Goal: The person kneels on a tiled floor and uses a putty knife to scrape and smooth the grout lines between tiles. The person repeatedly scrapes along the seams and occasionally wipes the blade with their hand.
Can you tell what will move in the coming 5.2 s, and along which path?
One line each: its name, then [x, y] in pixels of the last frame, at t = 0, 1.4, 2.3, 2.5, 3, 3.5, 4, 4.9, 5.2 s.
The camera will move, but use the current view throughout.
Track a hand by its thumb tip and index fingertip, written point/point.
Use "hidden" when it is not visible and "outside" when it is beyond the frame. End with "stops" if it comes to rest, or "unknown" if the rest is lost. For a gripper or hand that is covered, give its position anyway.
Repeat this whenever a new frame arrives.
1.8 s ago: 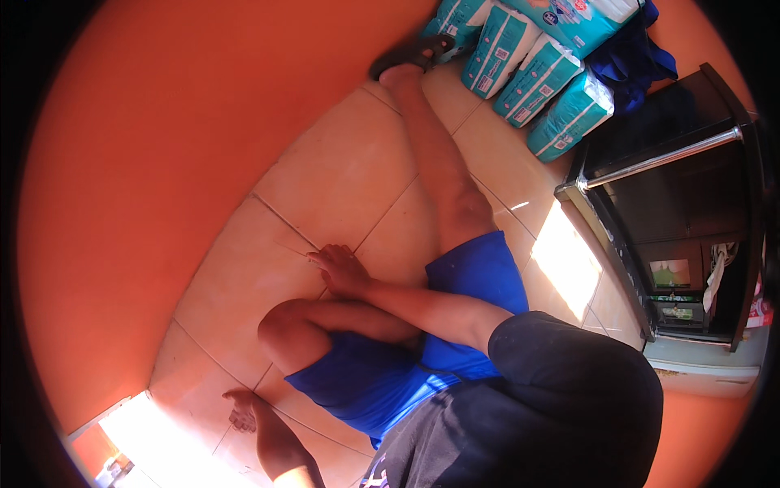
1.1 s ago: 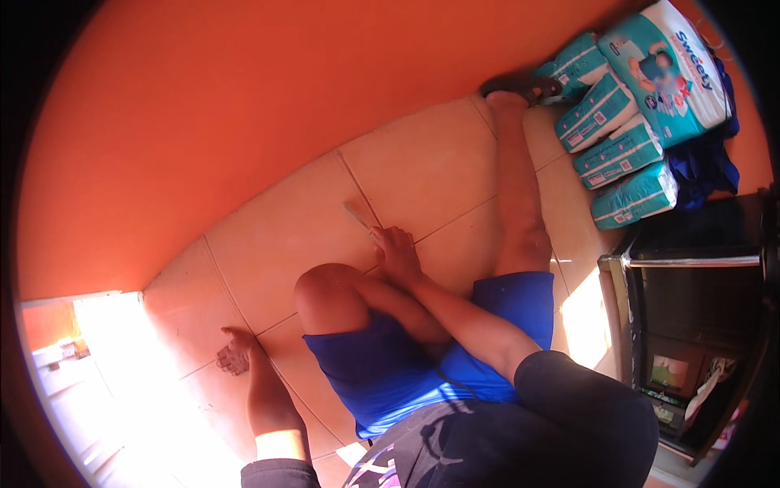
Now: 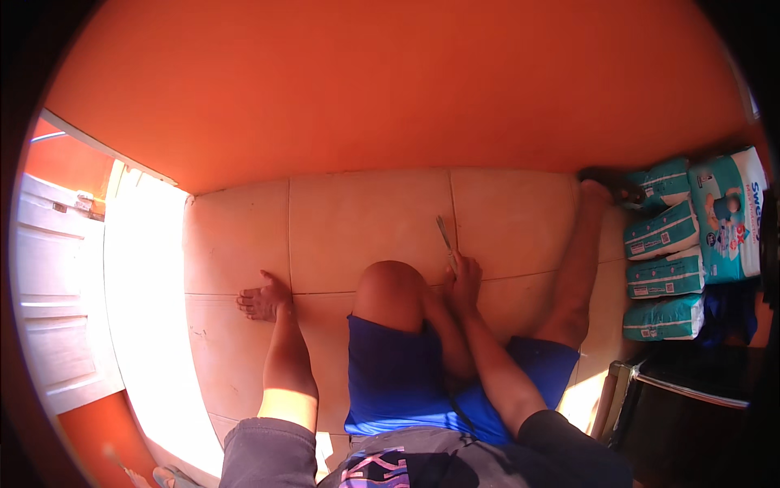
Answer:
metal putty knife: [450, 249] [463, 247] [457, 251] [450, 245] [452, 245] [444, 238] [411, 201] [400, 171] [382, 170]
left hand: [262, 271]/[238, 294] [266, 267]/[241, 290] [268, 269]/[242, 292] [265, 269]/[242, 291] [266, 266]/[241, 289] [242, 255]/[229, 263] [230, 225]/[226, 246] stops
right hand: [450, 269]/[458, 250] [455, 263]/[465, 249] [456, 267]/[465, 252] [451, 263]/[461, 248] [454, 261]/[463, 248] [456, 245]/[450, 229] [416, 202]/[411, 193] [394, 168]/[384, 164] [388, 171]/[377, 167]

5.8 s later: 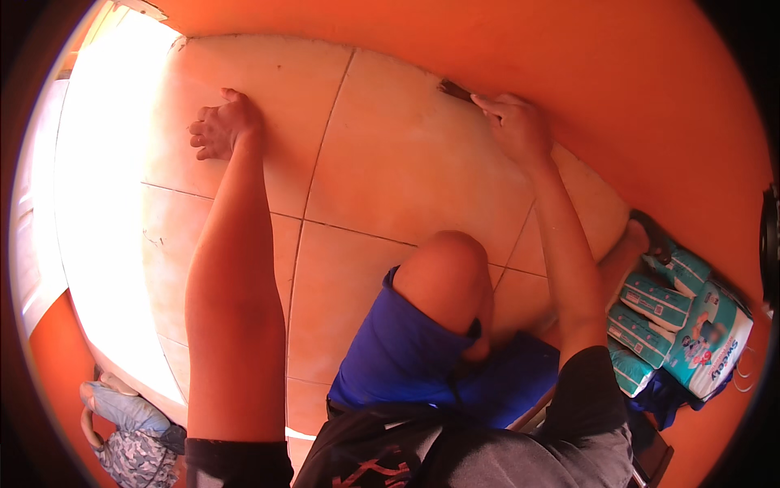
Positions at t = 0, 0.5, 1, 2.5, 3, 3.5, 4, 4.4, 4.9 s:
metal putty knife: [477, 100] [476, 102] [468, 101] [472, 100] [461, 92] [509, 121] [480, 103] [470, 105] [513, 134]
right hand: [487, 107]/[474, 96] [485, 109]/[472, 98] [483, 110]/[473, 98] [480, 104]/[479, 104] [469, 95]/[462, 91] [514, 129]/[505, 112] [495, 116]/[485, 100] [485, 115]/[473, 98] [517, 142]/[512, 126]

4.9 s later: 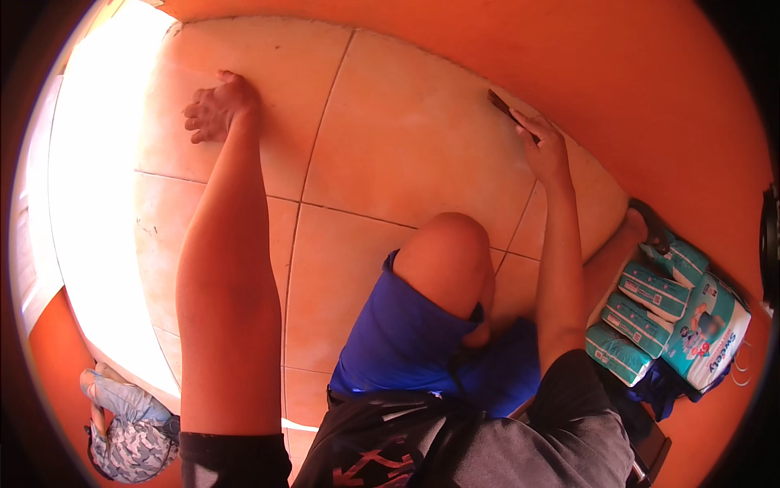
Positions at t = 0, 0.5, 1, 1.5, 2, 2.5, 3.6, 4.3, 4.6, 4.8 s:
metal putty knife: [516, 118] [508, 110] [507, 102] [498, 97] [496, 98] [491, 95] [503, 99] [505, 94] [484, 95] [516, 102]
right hand: [520, 126]/[515, 110] [503, 116]/[505, 97] [500, 106]/[501, 91] [492, 102]/[494, 84] [496, 105]/[498, 89] [491, 102]/[493, 86] [494, 99]/[495, 85] [499, 92]/[500, 91] [482, 93]/[483, 93] [495, 92]/[497, 88]

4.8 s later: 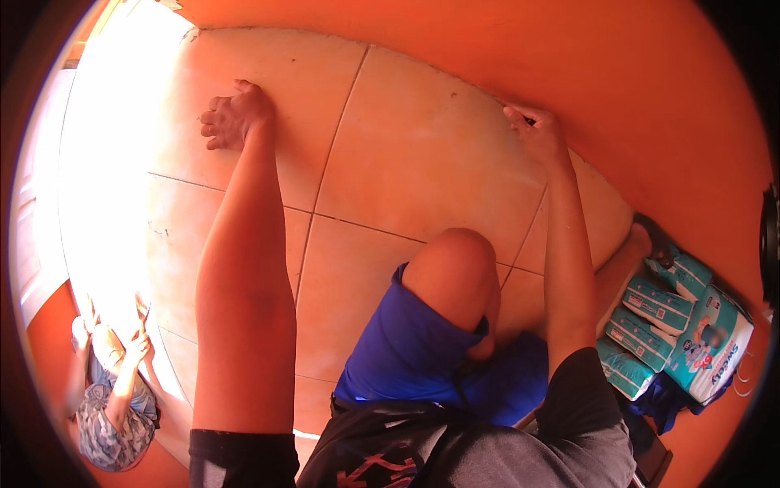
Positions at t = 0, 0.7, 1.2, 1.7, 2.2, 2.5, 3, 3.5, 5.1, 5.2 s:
metal putty knife: [519, 117] [462, 127] [605, 283] [581, 256] [564, 237] [574, 237] [589, 260] [577, 268] [557, 258] [557, 254]
left hand: [235, 86]/[218, 109] [232, 85]/[214, 111] [258, 91]/[238, 103] [409, 121]/[413, 101] [369, 143]/[371, 141] [454, 264]/[438, 239] outside outside outside outside
right hand: [500, 108]/[502, 104] [460, 139]/[460, 121] [599, 284]/[601, 270] [574, 256]/[579, 251] [558, 240]/[566, 226] [569, 235]/[580, 226] [579, 264]/[582, 251] [571, 274]/[572, 262] [547, 268]/[547, 254] [546, 266]/[548, 250]

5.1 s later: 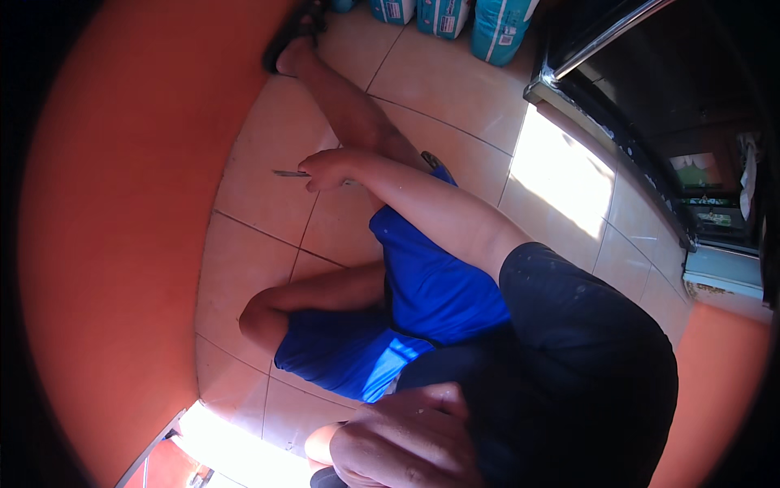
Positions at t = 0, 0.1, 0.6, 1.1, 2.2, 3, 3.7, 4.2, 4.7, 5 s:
metal putty knife: [307, 174] [303, 176] [322, 162] [332, 154] [287, 207] [313, 212] [305, 216] [297, 210] [317, 189] [334, 199]
left hand: outside outside [228, 373]/[243, 366] [316, 399]/[328, 402] [315, 405]/[331, 413] [254, 370]/[266, 384] [252, 363]/[266, 379] stops
right hand: [311, 191]/[310, 181] [308, 194]/[305, 181] [328, 171]/[316, 166] [335, 164]/[318, 160] [289, 215]/[283, 197] [310, 219]/[290, 205] [294, 220]/[281, 200] [288, 216]/[273, 198] [308, 196]/[298, 175] [313, 202]/[308, 183]

